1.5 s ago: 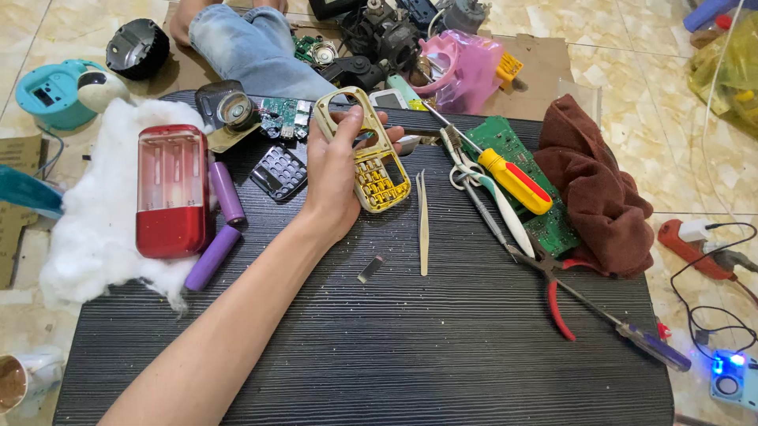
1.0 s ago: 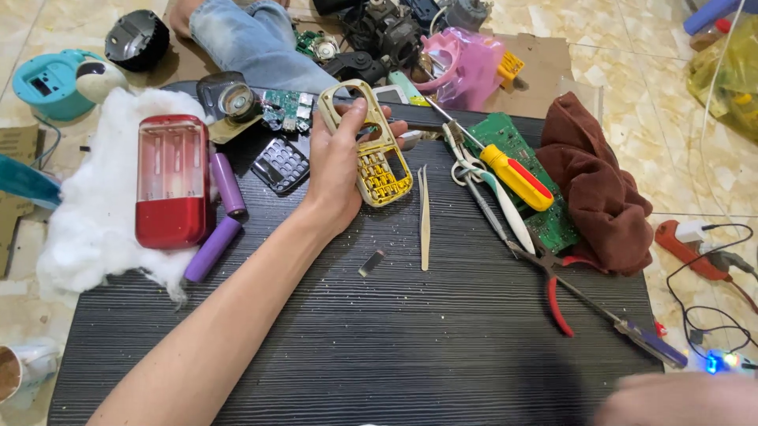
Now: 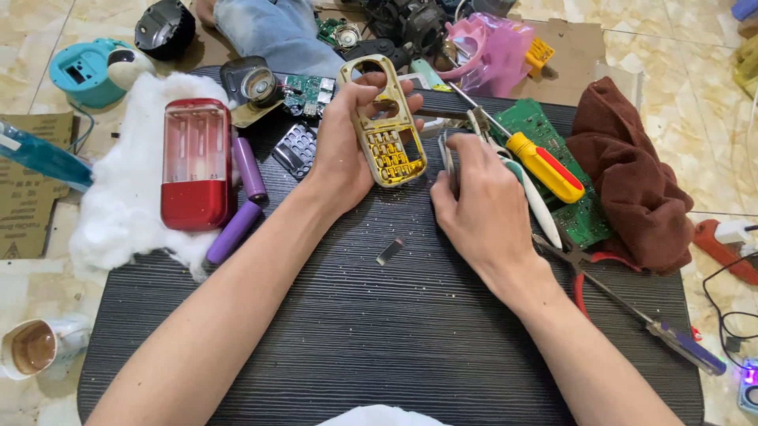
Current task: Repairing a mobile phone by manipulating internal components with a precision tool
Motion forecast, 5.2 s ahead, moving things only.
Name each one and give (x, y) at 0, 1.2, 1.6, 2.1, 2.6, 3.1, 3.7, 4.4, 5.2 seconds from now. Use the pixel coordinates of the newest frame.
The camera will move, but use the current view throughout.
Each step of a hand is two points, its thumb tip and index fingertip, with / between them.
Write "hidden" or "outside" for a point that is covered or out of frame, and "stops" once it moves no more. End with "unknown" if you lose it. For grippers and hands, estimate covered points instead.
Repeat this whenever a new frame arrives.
gold phone housing with yellow keypad: (383, 121) (401, 119) (403, 118) (405, 117) (403, 113) stops
metal tweezers: (450, 173) (468, 159) (470, 158) (471, 158) (470, 155) (471, 155) (466, 157) (471, 154) (470, 152)
left hand: (370, 94)/(379, 75) (397, 91)/(385, 48) (398, 89)/(386, 46) (402, 86)/(390, 42) (399, 83)/(389, 40) (398, 83)/(384, 39) stops
right hand: (447, 177)/(451, 144) (451, 149)/(441, 146) (443, 156)/(444, 149) (443, 156)/(446, 148) (442, 154)/(444, 148) (442, 154)/(442, 148) (438, 153)/(441, 147) stops

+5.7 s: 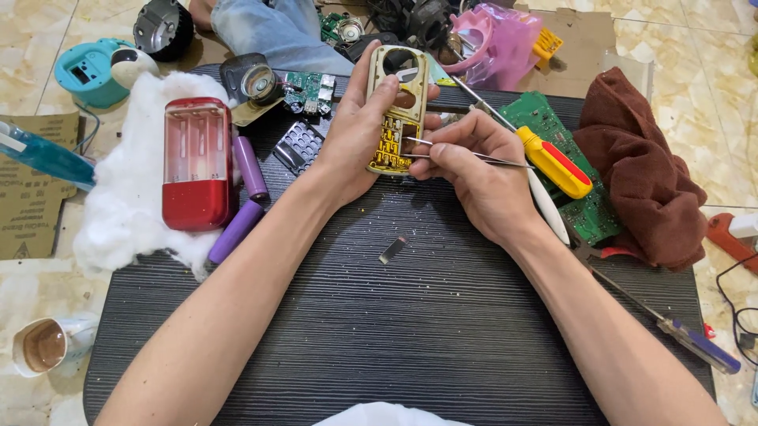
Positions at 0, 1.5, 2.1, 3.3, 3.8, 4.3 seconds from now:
gold phone housing with yellow keypad: (397, 111) (366, 103) (356, 107) (367, 104) (385, 119) (384, 113)
metal tweezers: (467, 154) (469, 152) (471, 149) (468, 150) (470, 142) (484, 144)
left hand: (391, 79)/(375, 36) (365, 82)/(360, 72) (350, 85)/(347, 77) (364, 78)/(363, 72) (386, 96)/(383, 92) (397, 102)/(389, 86)
right hand: (436, 150)/(440, 145) (429, 142)/(436, 138) (433, 137)/(442, 138) (437, 137)/(446, 137) (440, 126)/(453, 125) (450, 134)/(456, 121)

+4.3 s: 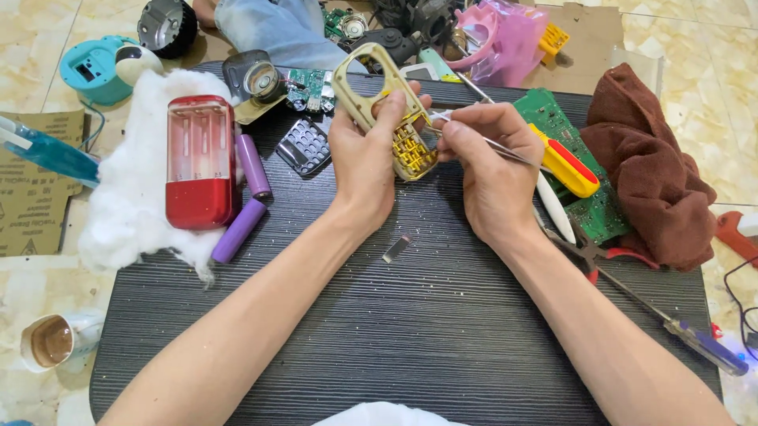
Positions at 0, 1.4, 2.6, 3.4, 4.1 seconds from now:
left hand: (399, 99)/(390, 84) (393, 105)/(381, 96) stops
right hand: (451, 131)/(457, 119) (439, 123)/(446, 119) stops

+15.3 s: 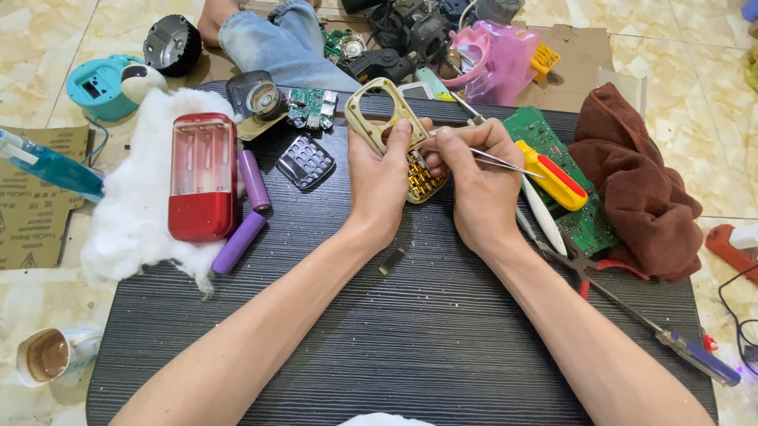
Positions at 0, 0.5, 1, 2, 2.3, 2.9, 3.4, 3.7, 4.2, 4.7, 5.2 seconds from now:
left hand: (400, 118)/(385, 116) (403, 118)/(388, 117) (379, 96)/(391, 98) (392, 105)/(373, 114) (396, 107)/(373, 116) (393, 114)/(369, 126) (394, 112)/(372, 121) stops
right hand: (441, 130)/(451, 146) (444, 127)/(454, 143) (445, 130)/(458, 125) (437, 141)/(451, 144) (434, 139)/(447, 139) (437, 141)/(454, 146) (436, 140)/(454, 145) (438, 137)/(456, 143) (432, 141)/(449, 146) (427, 138)/(440, 144) (433, 135)/(443, 141)

